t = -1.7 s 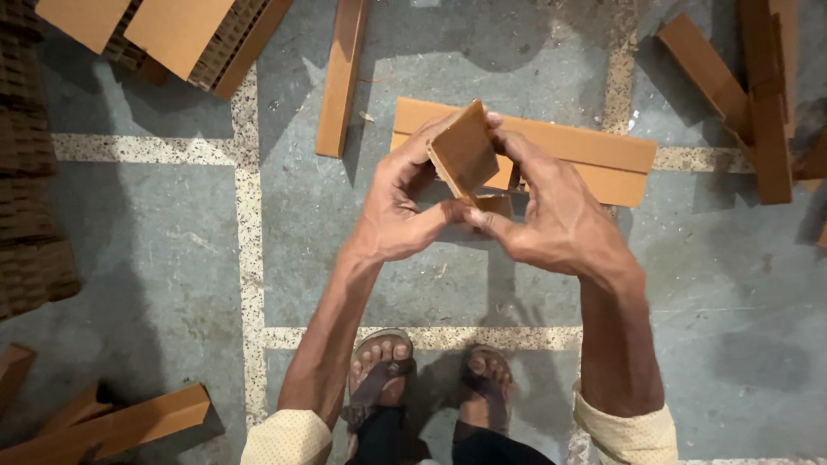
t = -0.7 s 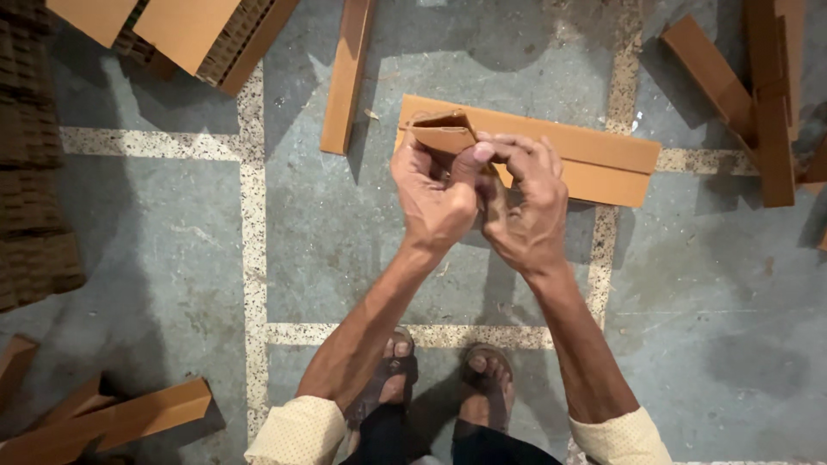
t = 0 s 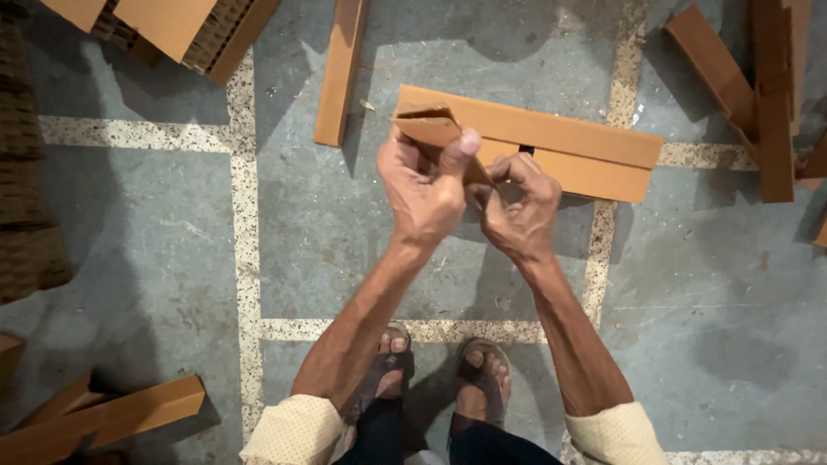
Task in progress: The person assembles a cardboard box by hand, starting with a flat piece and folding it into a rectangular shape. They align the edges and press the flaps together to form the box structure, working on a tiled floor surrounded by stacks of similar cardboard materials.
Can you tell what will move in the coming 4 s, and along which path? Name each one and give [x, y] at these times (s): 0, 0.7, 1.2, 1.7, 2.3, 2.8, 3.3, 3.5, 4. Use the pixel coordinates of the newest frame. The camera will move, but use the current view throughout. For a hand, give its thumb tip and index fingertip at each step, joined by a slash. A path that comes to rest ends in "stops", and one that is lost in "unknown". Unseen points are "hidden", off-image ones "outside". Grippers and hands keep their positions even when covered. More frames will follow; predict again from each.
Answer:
notched brown cardboard angle strip: [450, 147] [456, 157] [465, 155] [462, 153] [455, 158] [447, 161] [441, 172] [422, 180] [448, 200]
left hand: [468, 138]/[450, 125] [330, 135]/[311, 120] [388, 179]/[358, 189] [338, 176]/[357, 145] [403, 171]/[384, 151] [412, 190]/[386, 166] [442, 175]/[440, 166] [399, 162]/[398, 157] [372, 189]/[381, 175]
right hand: [478, 184]/[481, 179] [487, 191]/[489, 181] [475, 187]/[492, 179] [471, 189]/[490, 179] [472, 191]/[488, 181] [479, 196]/[481, 185] [471, 213]/[497, 167] [505, 231]/[573, 176] [583, 261]/[580, 234]

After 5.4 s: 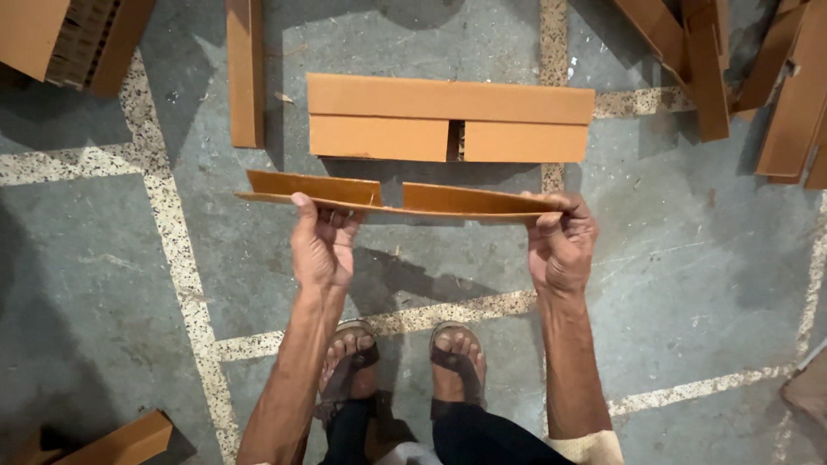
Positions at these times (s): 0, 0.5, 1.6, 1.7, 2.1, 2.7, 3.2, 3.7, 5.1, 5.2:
notched brown cardboard angle strip: [407, 207] [427, 197] [462, 154] [462, 153] [463, 145] [456, 143] [450, 144] [460, 143] stops
left hand: [295, 200]/[325, 191] [337, 194]/[360, 202] [458, 220]/[448, 120] [459, 211]/[458, 96] [461, 188]/[451, 67] [465, 189]/[446, 73] [478, 187]/[441, 80] [475, 168]/[438, 79] [470, 163]/[435, 71] [470, 162]/[434, 71]
right hand: [549, 217]/[554, 204] [578, 195]/[564, 189] [585, 156]/[576, 158] [583, 157]/[574, 157] [583, 159]/[575, 158] [574, 163]/[607, 142] [564, 162]/[613, 129] [619, 84]/[592, 89] [623, 63]/[572, 83] [620, 67]/[571, 87]

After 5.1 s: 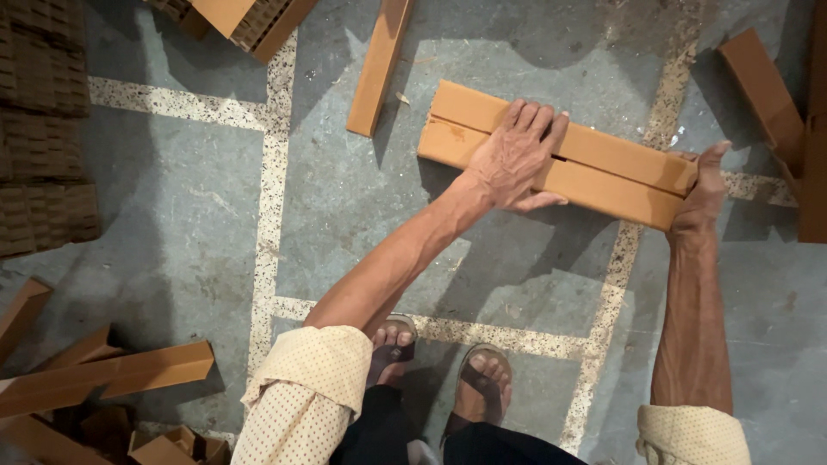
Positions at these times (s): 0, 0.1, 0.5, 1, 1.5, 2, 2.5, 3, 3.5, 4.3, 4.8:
notched brown cardboard angle strip: [552, 178] [552, 178] [551, 179] [547, 180] [542, 175] [540, 176] [534, 177] [532, 178] [528, 180] [529, 191] [527, 187]
left hand: [561, 202]/[556, 113] [562, 201]/[556, 112] [561, 202]/[556, 112] [558, 204]/[556, 115] [558, 207]/[558, 120] [551, 204]/[557, 129] [545, 204]/[550, 127] [547, 143]/[534, 105] [461, 66]/[431, 75] [451, 66]/[437, 94] [455, 64]/[431, 58]
right hand: [730, 153]/[671, 159] [727, 155]/[669, 163] [722, 151]/[667, 162] [702, 153]/[665, 169] [592, 160]/[621, 139] [595, 159]/[618, 146] [585, 144]/[598, 143] [590, 130]/[591, 142] [590, 134]/[591, 147] [499, 117]/[541, 82] [596, 152]/[649, 134]

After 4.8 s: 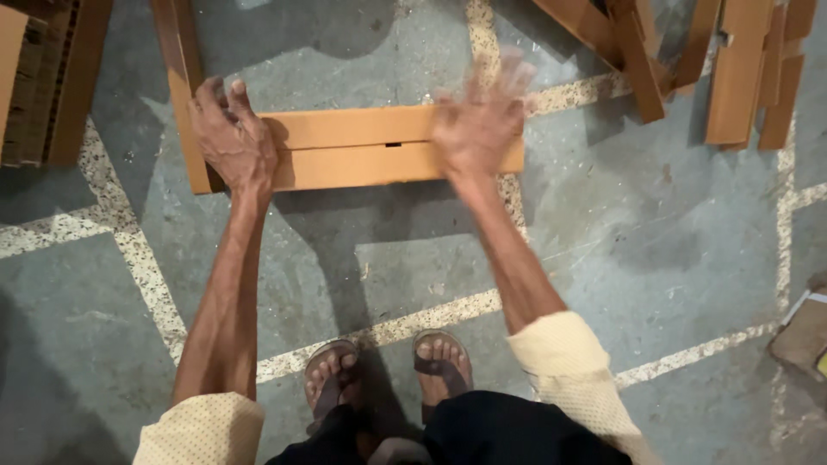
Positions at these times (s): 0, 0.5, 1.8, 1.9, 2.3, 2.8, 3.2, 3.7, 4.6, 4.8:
notched brown cardboard angle strip: [385, 164] [387, 156] [388, 168] [391, 171] [390, 169] [390, 165] [394, 165] [390, 157] [399, 154] [399, 153]
left hand: [236, 83]/[221, 82] [221, 77]/[223, 90] [218, 99]/[229, 117] [220, 99]/[231, 116] [219, 99]/[229, 112] [217, 98]/[228, 115] [221, 97]/[231, 110] [217, 94]/[228, 110] [222, 93]/[233, 100] [222, 95]/[233, 101]
right hand: [437, 100]/[475, 62] [401, 78]/[427, 32] [470, 62]/[498, 14] [417, 69]/[438, 17] [315, 85]/[325, 27] [506, 59]/[519, 23] [505, 61]/[511, 32] [501, 49]/[489, 56] [500, 42]/[487, 60] [501, 39]/[488, 62]

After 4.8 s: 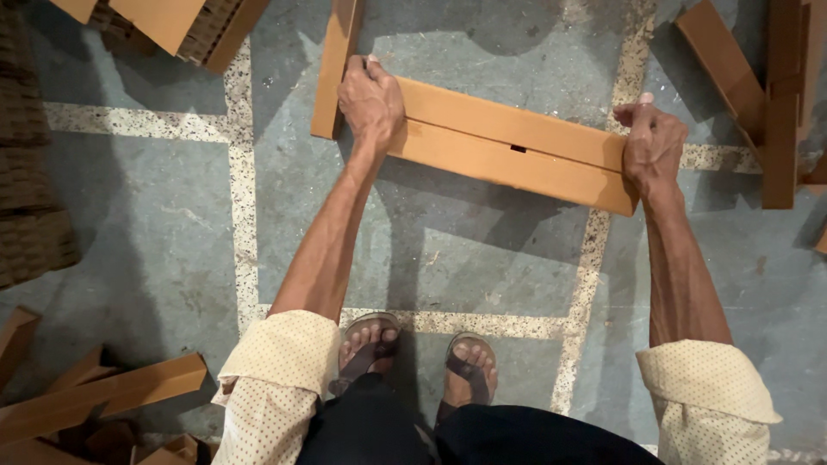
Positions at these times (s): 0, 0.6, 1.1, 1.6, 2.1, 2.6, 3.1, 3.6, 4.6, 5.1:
left hand: [373, 59]/[375, 69] [370, 57]/[374, 68] [370, 54]/[371, 65] [373, 55]/[374, 64] [374, 57]/[376, 66] [390, 48]/[373, 47] [577, 51]/[536, 9] [471, 17]/outside [401, 12]/[408, 29] [406, 18]/[408, 31]
right hand: [649, 93]/[620, 110] [653, 89]/[621, 109] [635, 89]/[621, 104] [520, 83]/[521, 61] [427, 65]/[439, 27] [607, 98]/[620, 78] [591, 91]/[588, 96] [596, 92]/[587, 102] [594, 81]/[583, 113] [464, 71]/[478, 54]

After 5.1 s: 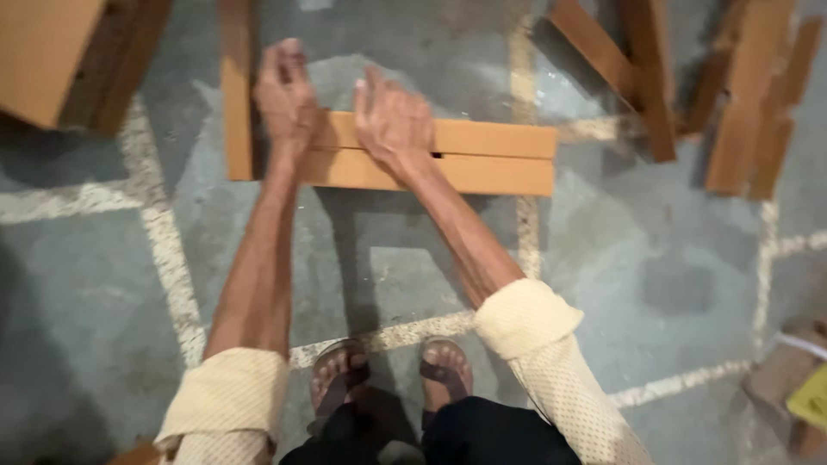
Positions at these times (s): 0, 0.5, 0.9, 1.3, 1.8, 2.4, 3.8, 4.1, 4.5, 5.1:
notched brown cardboard angle strip: [424, 173] [416, 176] [415, 179] [418, 190] [417, 171] [414, 170] [410, 174] [414, 177] [419, 177] [412, 177]
left hand: [291, 44]/[299, 56] [308, 49]/[297, 68] [302, 49]/[292, 83] [353, 96]/[328, 72] [414, 209]/[395, 107] [413, 206]/[390, 111] [336, 78]/[313, 71] [304, 59]/[298, 91] [284, 57]/[299, 96] [271, 58]/[292, 100]
right hand: [361, 87]/[373, 69] [516, 105]/[524, 85] [534, 106]/[536, 92] [494, 138]/[507, 104] [435, 169]/[466, 117] [438, 148]/[464, 120] [534, 117]/[546, 103] [547, 115]/[558, 100] [547, 115]/[545, 110] [550, 111]/[527, 135]

